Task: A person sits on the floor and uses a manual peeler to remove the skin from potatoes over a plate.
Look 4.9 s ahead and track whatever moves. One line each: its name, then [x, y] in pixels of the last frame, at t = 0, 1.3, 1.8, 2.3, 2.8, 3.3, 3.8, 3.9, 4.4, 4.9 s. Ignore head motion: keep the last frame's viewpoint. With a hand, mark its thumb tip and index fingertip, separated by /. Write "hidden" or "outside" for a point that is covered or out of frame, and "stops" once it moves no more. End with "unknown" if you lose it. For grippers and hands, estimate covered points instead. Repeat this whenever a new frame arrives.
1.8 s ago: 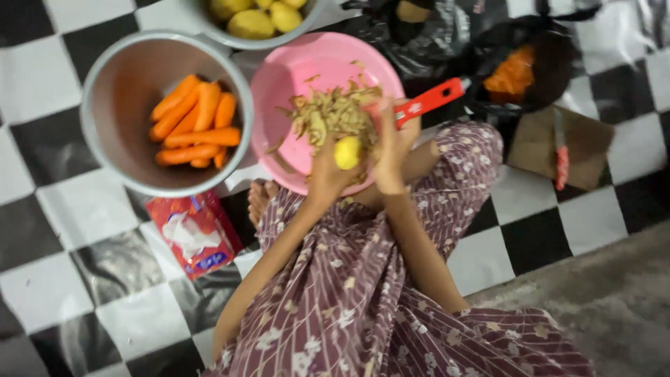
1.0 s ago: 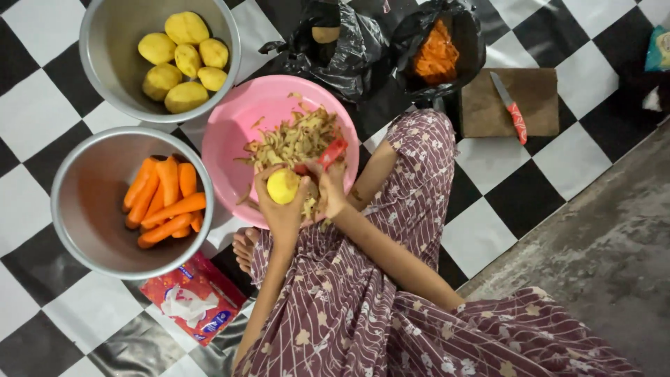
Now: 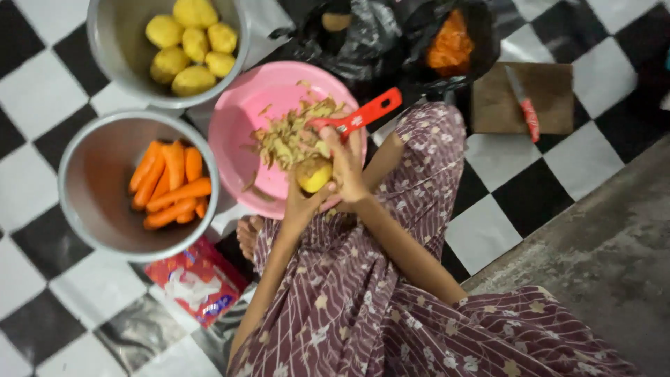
red vegetable peeler: [358, 118] [334, 87] [326, 96] [329, 109] [332, 107] [333, 112] [305, 129] [294, 134] [339, 96] [316, 107]
small round potato: [313, 174] [315, 172] [314, 175] [305, 167] [309, 161] [304, 164] [302, 175] [300, 175] [306, 168] [303, 168]
left hand: [331, 177]/[308, 161] [341, 182]/[309, 157] [337, 184]/[307, 152] [333, 181]/[301, 152] [302, 158]/[288, 145] [319, 170]/[303, 148] [323, 173]/[296, 143] [324, 177]/[297, 144] [330, 183]/[306, 148] [322, 184]/[296, 143]
right hand: [315, 128]/[340, 106] [300, 112]/[312, 101] [280, 125]/[298, 108] [293, 140]/[305, 129] [311, 112]/[317, 113] [313, 118]/[316, 115] [276, 175]/[281, 156] [276, 182]/[279, 164] [307, 116]/[314, 109] [286, 137]/[294, 123]

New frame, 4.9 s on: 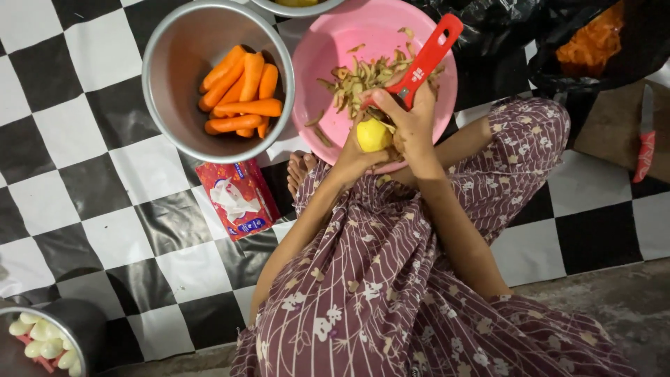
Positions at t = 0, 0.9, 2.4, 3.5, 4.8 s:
red vegetable peeler: [420, 71] [421, 72] [420, 86] [453, 87] [422, 83]
small round potato: [374, 134] [370, 135] [368, 129] [375, 121] [382, 124]
left hand: [388, 156]/[375, 106] [389, 157]/[377, 119] [387, 138]/[364, 111] [377, 121]/[364, 99] [398, 142]/[372, 100]
right hand: [377, 95]/[390, 83] [370, 81]/[386, 78] [370, 104]/[385, 97] [402, 87]/[416, 79] [417, 80]/[406, 82]

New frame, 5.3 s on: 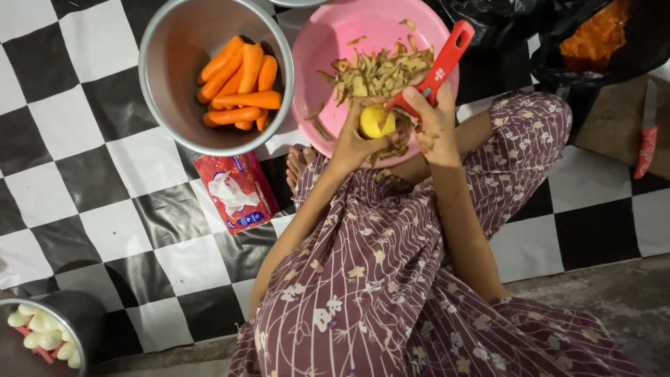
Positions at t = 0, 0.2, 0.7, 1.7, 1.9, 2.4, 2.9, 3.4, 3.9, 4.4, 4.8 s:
red vegetable peeler: [435, 76] [423, 86] [423, 75] [449, 70] [400, 86] [413, 91] [450, 87] [454, 99] [476, 99] [479, 94] [482, 96]
small round potato: [377, 121] [374, 124] [369, 121] [373, 132] [372, 142] [364, 132] [368, 122] outside outside outside outside
left hand: [399, 139]/[382, 96] [398, 145]/[378, 109] [392, 138]/[364, 101] [389, 146]/[368, 108] [385, 152]/[366, 112] [385, 155]/[363, 111] [381, 119]/[349, 124] outside outside outside outside
right hand: [411, 87]/[417, 82] [382, 121]/[389, 106] [374, 84]/[391, 81] [424, 70]/[425, 62] [357, 127]/[369, 111] [368, 131]/[382, 115] [421, 91]/[443, 73] [424, 110]/[431, 109] [450, 103]/[454, 103] [452, 94]/[451, 96] [457, 97]/[459, 99]

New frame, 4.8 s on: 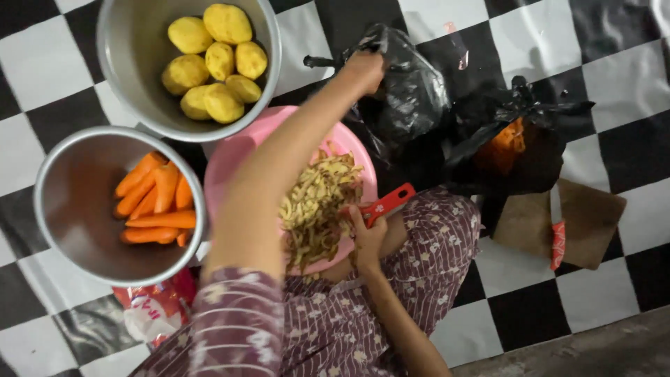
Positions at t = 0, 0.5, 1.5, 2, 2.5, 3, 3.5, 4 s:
red vegetable peeler: [379, 207] [405, 218] [293, 197] [274, 265] [308, 173] [301, 268] [317, 221] [301, 259]
large oval potato: [306, 158] [269, 210] [262, 245] [257, 232] [287, 256] [262, 248] [287, 257] [270, 240]
left hand: [378, 91]/[375, 74] [262, 192]/[267, 179] [223, 236]/[236, 235] [223, 231]/[245, 224] [254, 243]/[265, 240] [227, 248]/[243, 220] [265, 244]/[269, 241] [244, 229]/[273, 221]
right hand: [354, 210]/[358, 209] [377, 218]/[389, 209] [239, 210]/[267, 197] [213, 278]/[237, 271] [265, 186]/[285, 183] [240, 278]/[262, 269] [261, 218]/[290, 218] [246, 269]/[266, 265]

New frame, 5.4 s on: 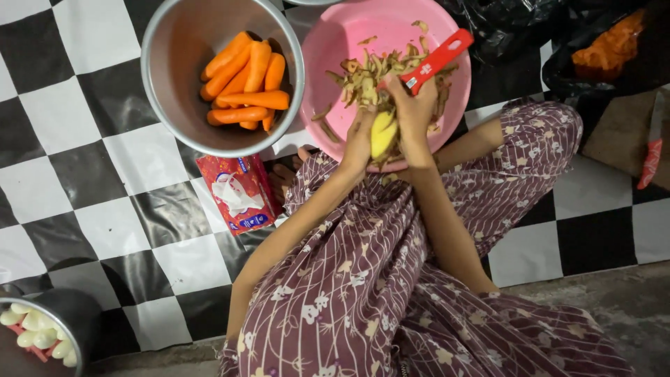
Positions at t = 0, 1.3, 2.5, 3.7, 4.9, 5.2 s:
red vegetable peeler: [426, 69] [453, 87] [437, 62] [440, 87] [422, 111] [437, 87]
large oval potato: [383, 132] [373, 119] [390, 134] [382, 127] [371, 120] [379, 129]
left hand: [376, 108]/[378, 109] [362, 97]/[373, 99] [381, 112]/[375, 99] [369, 109]/[379, 104] [350, 98]/[371, 109] [369, 104]/[384, 118]
right hand: [387, 76]/[404, 74] [399, 83]/[418, 86] [399, 65]/[416, 63] [397, 87]/[416, 81] [377, 112]/[392, 114] [385, 85]/[412, 88]

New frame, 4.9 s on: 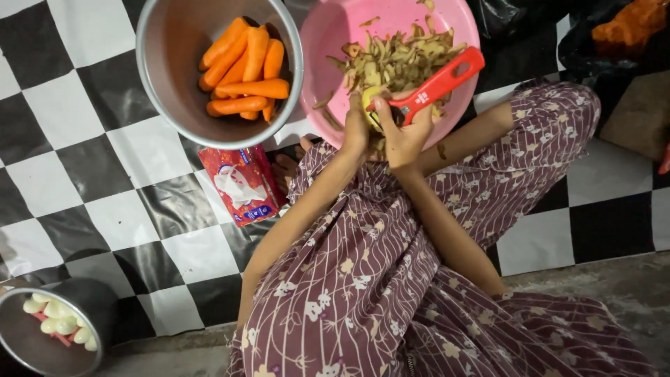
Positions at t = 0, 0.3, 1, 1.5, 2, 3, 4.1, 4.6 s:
red vegetable peeler: [425, 95] [441, 68] [425, 91] [421, 72] [418, 68] [422, 98] [417, 63] [441, 77]
left hand: [351, 84]/[373, 95] [370, 90]/[386, 104] [363, 83]/[381, 88] [349, 79]/[367, 85] [354, 86]/[364, 76] [359, 73]/[371, 71] [350, 90]/[363, 80] [352, 86]/[376, 83]
right hand: [377, 98]/[393, 100] [386, 69]/[414, 71] [373, 94]/[393, 94] [374, 76]/[392, 76] [370, 79]/[387, 70] [367, 101]/[386, 101] [374, 71]/[389, 66] [391, 78]/[402, 76]

